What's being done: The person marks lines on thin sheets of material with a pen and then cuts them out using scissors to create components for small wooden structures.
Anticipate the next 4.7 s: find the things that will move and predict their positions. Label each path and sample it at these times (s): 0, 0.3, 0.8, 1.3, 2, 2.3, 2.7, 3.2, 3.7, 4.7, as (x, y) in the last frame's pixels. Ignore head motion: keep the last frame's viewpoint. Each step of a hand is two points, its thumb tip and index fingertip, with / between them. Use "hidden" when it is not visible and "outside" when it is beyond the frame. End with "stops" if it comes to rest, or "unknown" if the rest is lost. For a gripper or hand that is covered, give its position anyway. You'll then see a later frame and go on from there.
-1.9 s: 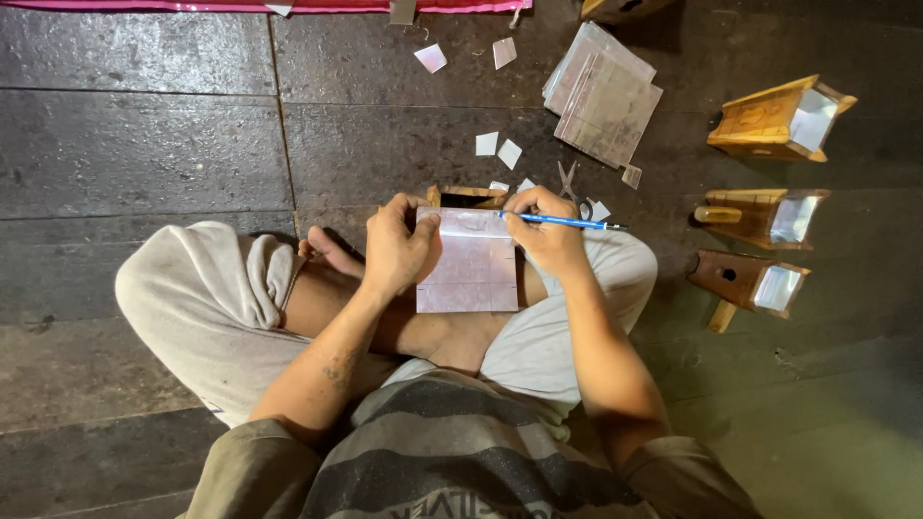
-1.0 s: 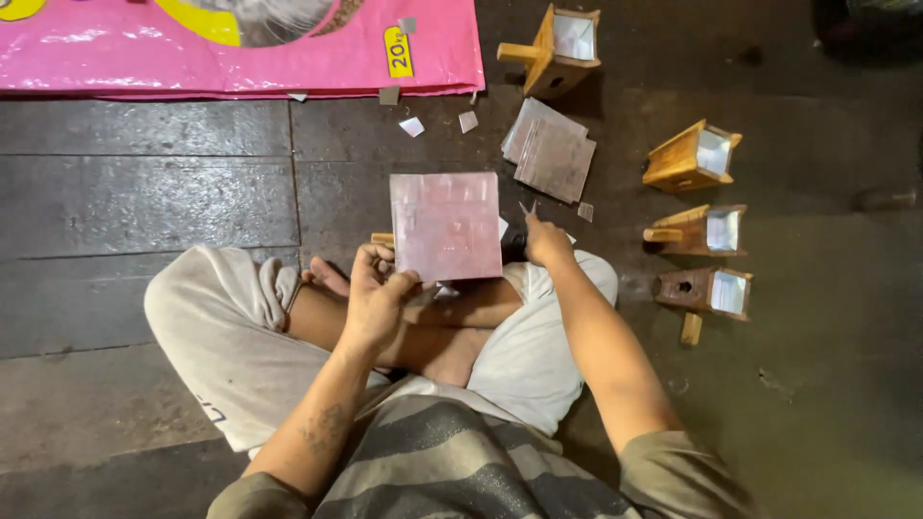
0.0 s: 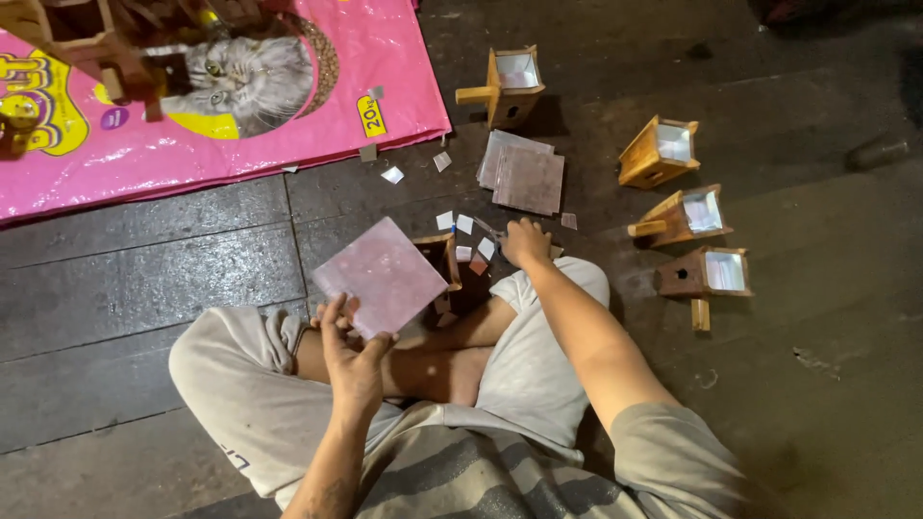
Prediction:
thin metal sheet with marked lines: (381, 280) (409, 272) (401, 260) (452, 235) (455, 236) (453, 235) (454, 233) (459, 235) (453, 233) (447, 233)
black-handled scissors: (498, 238) (493, 236) (496, 244) (509, 319) (470, 348) stops
left hand: (386, 334)/(340, 297) (410, 329)/(373, 284) (405, 320)/(369, 277) (429, 303)/(401, 249) (442, 319)/(410, 264) (443, 317)/(412, 263) (444, 317)/(415, 261) (447, 321)/(418, 265) (442, 323)/(411, 267) (439, 323)/(406, 265)
right hand: (503, 239)/(511, 234) (498, 245)/(505, 235) (511, 258)/(501, 243) (492, 330)/(501, 297) (454, 405)/(450, 360) (453, 398)/(445, 353) (445, 394)/(441, 353) (437, 386)/(440, 352) (438, 383)/(442, 354) (445, 380)/(446, 363)

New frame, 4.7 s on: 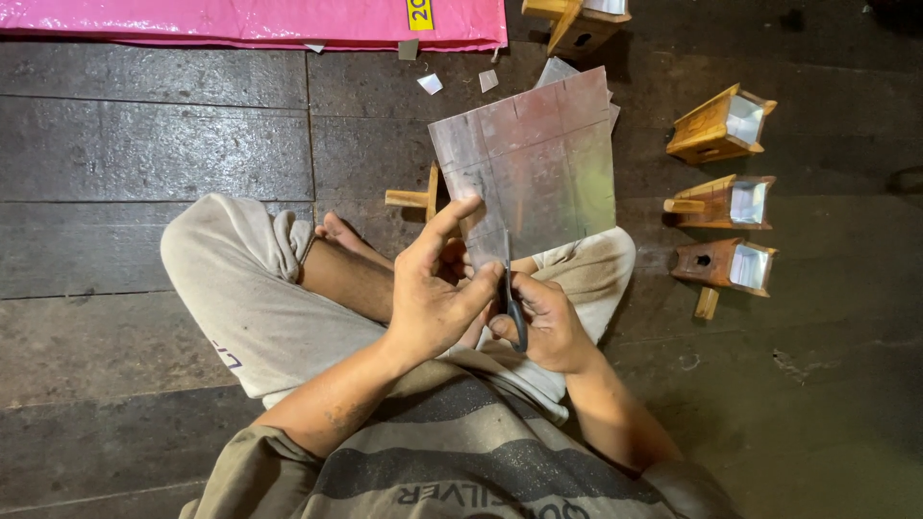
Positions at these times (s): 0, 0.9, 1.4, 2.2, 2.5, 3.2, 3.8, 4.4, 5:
thin metal sheet with marked lines: (528, 164) (486, 145) (487, 159) (476, 169) (482, 172) (483, 174) (481, 174) (485, 169) (525, 193)
black-handled scissors: (512, 291) (505, 308) (506, 306) (518, 298) (520, 301) (515, 300) (512, 295) (508, 294) (603, 262)
left hand: (492, 265)/(473, 193) (483, 238)/(467, 221) (489, 240)/(472, 214) (489, 244)/(472, 216) (491, 245)/(475, 218) (493, 251)/(481, 228) (490, 252)/(476, 230) (493, 253)/(471, 224) (506, 264)/(464, 200)
right hand: (479, 325)/(480, 306) (472, 352)/(471, 301) (463, 333)/(486, 303) (489, 333)/(493, 290) (481, 340)/(489, 291) (470, 342)/(487, 303) (472, 344)/(481, 300) (463, 330)/(481, 298) (533, 255)/(598, 231)

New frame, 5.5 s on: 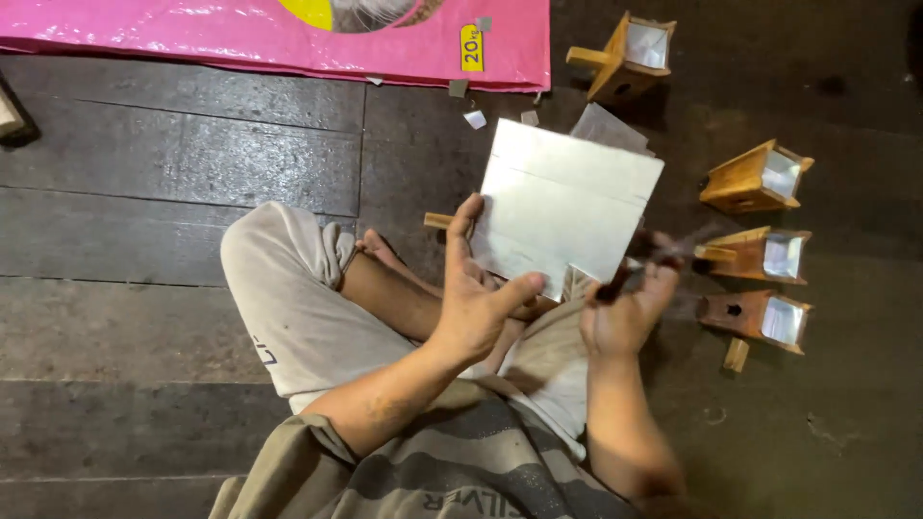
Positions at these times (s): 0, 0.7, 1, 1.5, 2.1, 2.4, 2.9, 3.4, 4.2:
thin metal sheet with marked lines: (562, 206) (553, 180) (560, 185) (562, 191) (566, 192) (566, 189) (565, 186) (558, 183) (522, 183)
black-handled scissors: (653, 259) (579, 310) (549, 313) stops
left hand: (538, 273)/(478, 200) (517, 251)/(456, 182) (522, 259)/(506, 202) (527, 278)/(509, 213) (529, 282)/(512, 214) (530, 280)/(513, 212) (529, 280)/(511, 215) (522, 276)/(509, 218) (529, 267)/(514, 245)
right hand: (594, 247)/(651, 235) (587, 279)/(560, 290) (513, 351)/(510, 313) (519, 348)/(520, 310) (496, 354)/(501, 308) (491, 358)/(514, 319) (497, 348)/(508, 319) (496, 342)/(514, 323) (497, 355)/(504, 308)

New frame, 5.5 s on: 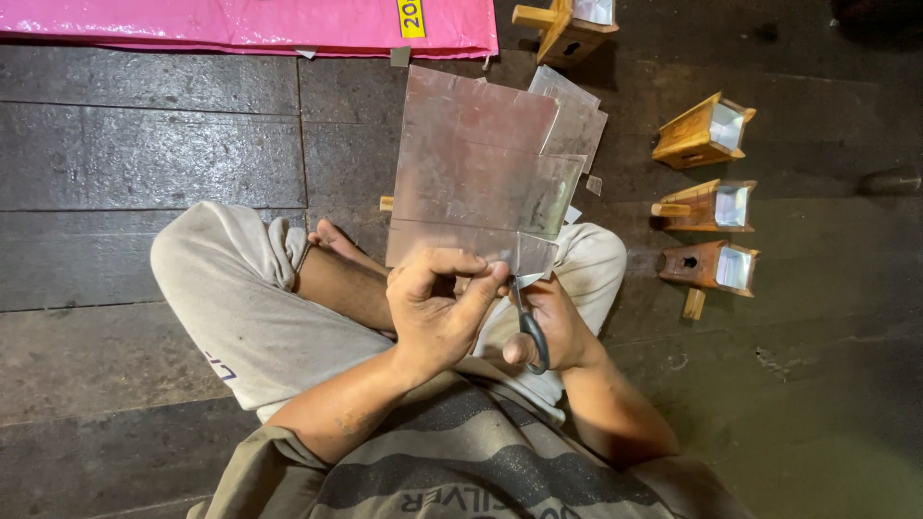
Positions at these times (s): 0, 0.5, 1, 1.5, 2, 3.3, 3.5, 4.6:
thin metal sheet with marked lines: (476, 170) (481, 173) (481, 174) (480, 178) (480, 171) (514, 200) (507, 206) (500, 213)
black-handled scissors: (525, 310) (523, 307) (520, 307) (521, 309) (520, 308) (596, 271) (603, 273) (608, 246)
left hand: (496, 263)/(480, 264) (503, 265)/(485, 276) (504, 266)/(482, 280) (505, 269)/(481, 284) (499, 271)/(477, 267) (504, 272)/(469, 218) (500, 271)/(467, 214) (463, 258)/(441, 220)
right hand: (483, 368)/(491, 300) (478, 366)/(485, 302) (484, 361)/(471, 287) (478, 357)/(473, 297) (474, 353)/(490, 311) (519, 298)/(586, 240) (524, 269)/(595, 243) (571, 237)/(610, 219)

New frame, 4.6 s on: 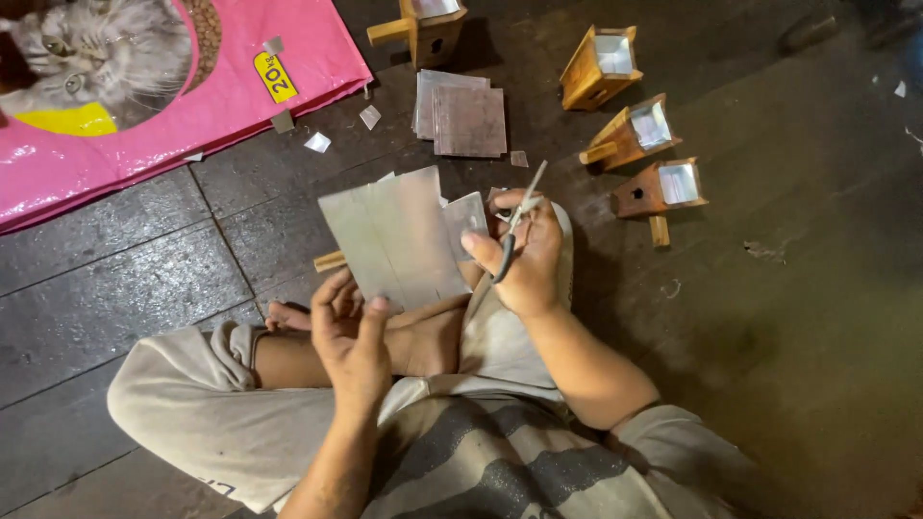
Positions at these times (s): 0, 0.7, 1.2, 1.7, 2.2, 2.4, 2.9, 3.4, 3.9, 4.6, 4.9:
thin metal sheet with marked lines: (398, 241) (381, 207) (364, 214) (366, 214) (362, 213) (361, 209) (358, 211) (308, 217) (318, 236) (320, 243) (323, 243)
black-handled scissors: (513, 228) (438, 320) (432, 321) (417, 331) (426, 325) (424, 321) (432, 318) (428, 336) (421, 323) (423, 327) (429, 327)
left hand: (380, 298)/(344, 272) (395, 284)/(343, 234) (382, 296)/(321, 237) (386, 301)/(323, 240) (385, 303)/(321, 245) (387, 303)/(322, 244) (386, 310)/(317, 254) (355, 280)/(330, 250) (368, 287)/(335, 262) (373, 292)/(340, 269) (375, 298)/(343, 273)
right hand: (474, 235)/(508, 201) (414, 369)/(403, 318) (405, 361)/(406, 325) (379, 377)/(384, 331) (402, 366)/(408, 330) (393, 374)/(407, 336) (400, 364)/(417, 336) (411, 394)/(394, 332) (390, 374)/(385, 327) (382, 376)/(391, 333) (391, 375)/(401, 339)

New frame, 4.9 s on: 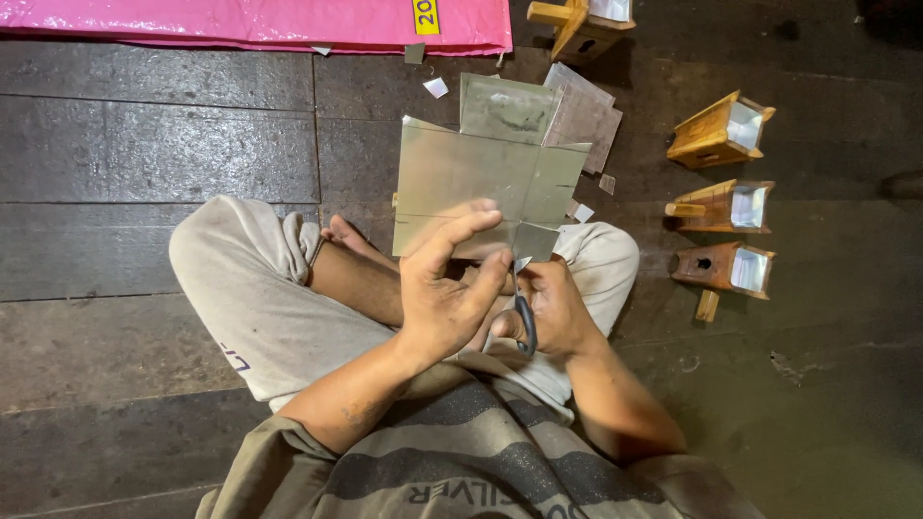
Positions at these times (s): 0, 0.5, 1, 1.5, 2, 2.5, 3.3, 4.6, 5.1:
thin metal sheet with marked lines: (489, 177) (488, 175) (484, 176) (522, 203) (516, 210) (457, 167) (522, 162) (531, 182) (540, 182)
black-handled scissors: (521, 298) (519, 293) (518, 292) (570, 284) (594, 263) (590, 264) (532, 294) (525, 304) (525, 307)
left hand: (507, 249)/(497, 212) (508, 252)/(496, 211) (509, 255)/(494, 213) (503, 270)/(477, 212) (493, 265)/(460, 207) (480, 245)/(377, 155) (487, 230)/(448, 159) (495, 259)/(460, 170) (502, 268)/(470, 175)
right hand: (472, 326)/(483, 299) (467, 333)/(485, 295) (459, 323)/(482, 302) (506, 275)/(552, 241) (524, 259)/(590, 234) (536, 265)/(586, 246) (505, 324)/(504, 263) (475, 330)/(478, 287) (462, 334)/(474, 294)

